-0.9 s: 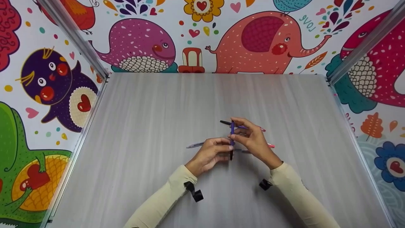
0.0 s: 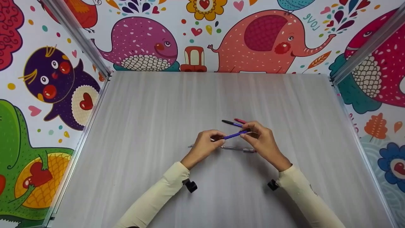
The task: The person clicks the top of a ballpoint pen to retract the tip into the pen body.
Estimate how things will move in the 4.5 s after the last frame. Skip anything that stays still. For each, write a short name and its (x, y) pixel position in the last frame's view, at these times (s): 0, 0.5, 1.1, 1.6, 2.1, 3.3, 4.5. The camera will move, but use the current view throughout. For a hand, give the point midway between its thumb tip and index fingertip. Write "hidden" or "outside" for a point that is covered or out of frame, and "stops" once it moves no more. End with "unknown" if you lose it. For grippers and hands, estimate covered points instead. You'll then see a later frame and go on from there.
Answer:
purple ballpoint pen with black grip: (232, 136) (233, 143) (233, 155) stops
left hand: (226, 142) (226, 148) (225, 157) (225, 159) (223, 144) (216, 107) (212, 110)
right hand: (242, 135) (241, 147) (241, 160) (241, 161) (246, 146) (246, 113) (248, 116)

